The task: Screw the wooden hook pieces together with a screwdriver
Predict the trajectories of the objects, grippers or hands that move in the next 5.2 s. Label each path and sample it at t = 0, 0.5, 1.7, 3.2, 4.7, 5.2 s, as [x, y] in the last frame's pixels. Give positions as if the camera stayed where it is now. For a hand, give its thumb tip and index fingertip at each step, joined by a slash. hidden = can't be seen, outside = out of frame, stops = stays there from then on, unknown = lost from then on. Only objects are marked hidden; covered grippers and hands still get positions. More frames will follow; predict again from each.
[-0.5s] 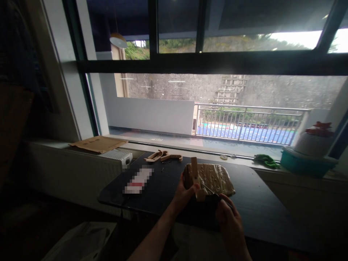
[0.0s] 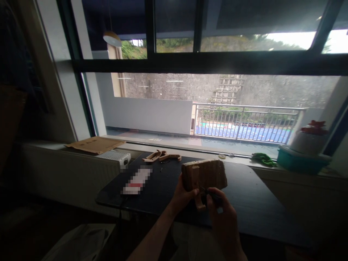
black-handled screwdriver: [209, 195] [207, 196] [209, 203] [209, 204] [208, 199] [209, 203]
left hand: [198, 190]/[188, 172] [198, 191]/[188, 172] [201, 193]/[193, 178] stops
right hand: [209, 197]/[209, 191] [205, 198]/[204, 192] [214, 208]/[207, 200] [214, 207]/[207, 198] [212, 200]/[207, 194] [211, 204]/[206, 199]

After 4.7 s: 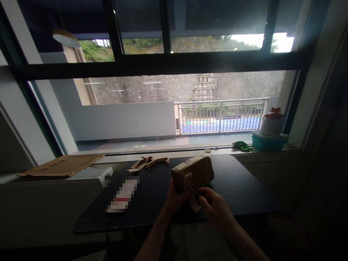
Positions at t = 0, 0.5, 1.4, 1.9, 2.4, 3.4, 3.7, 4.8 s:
right hand: [201, 196]/[197, 191] [201, 200]/[196, 196] [201, 198]/[195, 195] [198, 198]/[194, 194] [201, 201]/[198, 196] [207, 200]/[203, 194] [206, 198]/[202, 194] [208, 195]/[203, 194]

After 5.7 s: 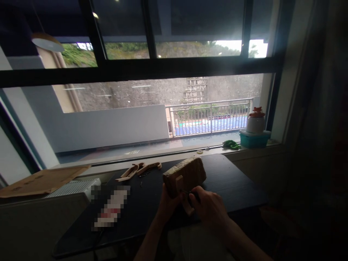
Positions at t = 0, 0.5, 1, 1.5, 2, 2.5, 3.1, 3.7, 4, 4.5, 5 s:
right hand: [192, 196]/[192, 197] [192, 197]/[189, 197] [194, 203]/[188, 201] [192, 199]/[188, 197] [190, 201]/[184, 194] [192, 204]/[186, 201] [191, 194]/[188, 191] [191, 201]/[186, 199] [189, 194]/[186, 196] [193, 196]/[190, 193] [196, 201]/[187, 200]

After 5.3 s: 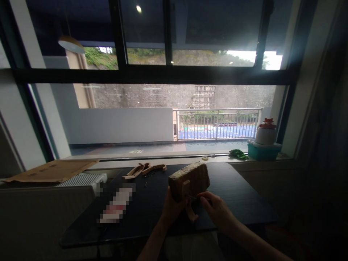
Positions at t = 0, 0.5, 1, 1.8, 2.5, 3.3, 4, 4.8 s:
left hand: [188, 198]/[179, 187] [188, 199]/[179, 188] [188, 198]/[179, 188] [188, 199]/[179, 188] [186, 196]/[181, 187] [182, 192]/[181, 187] stops
right hand: [201, 198]/[197, 197] [201, 206]/[191, 201] [204, 208]/[195, 195] [202, 205]/[193, 200] [200, 204]/[195, 202] [201, 206]/[192, 204] [200, 206]/[191, 198] [198, 206]/[190, 193]

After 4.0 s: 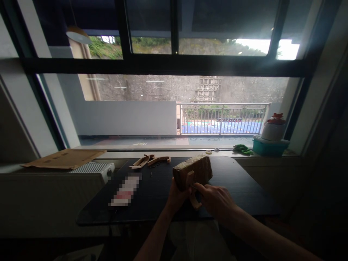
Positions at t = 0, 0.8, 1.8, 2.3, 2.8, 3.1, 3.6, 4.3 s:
right hand: [204, 196]/[195, 188] [202, 196]/[195, 184] [205, 199]/[195, 196] [203, 191]/[197, 188] [202, 196]/[194, 190] [203, 189]/[199, 186] [201, 191]/[197, 189] [211, 193]/[200, 191]

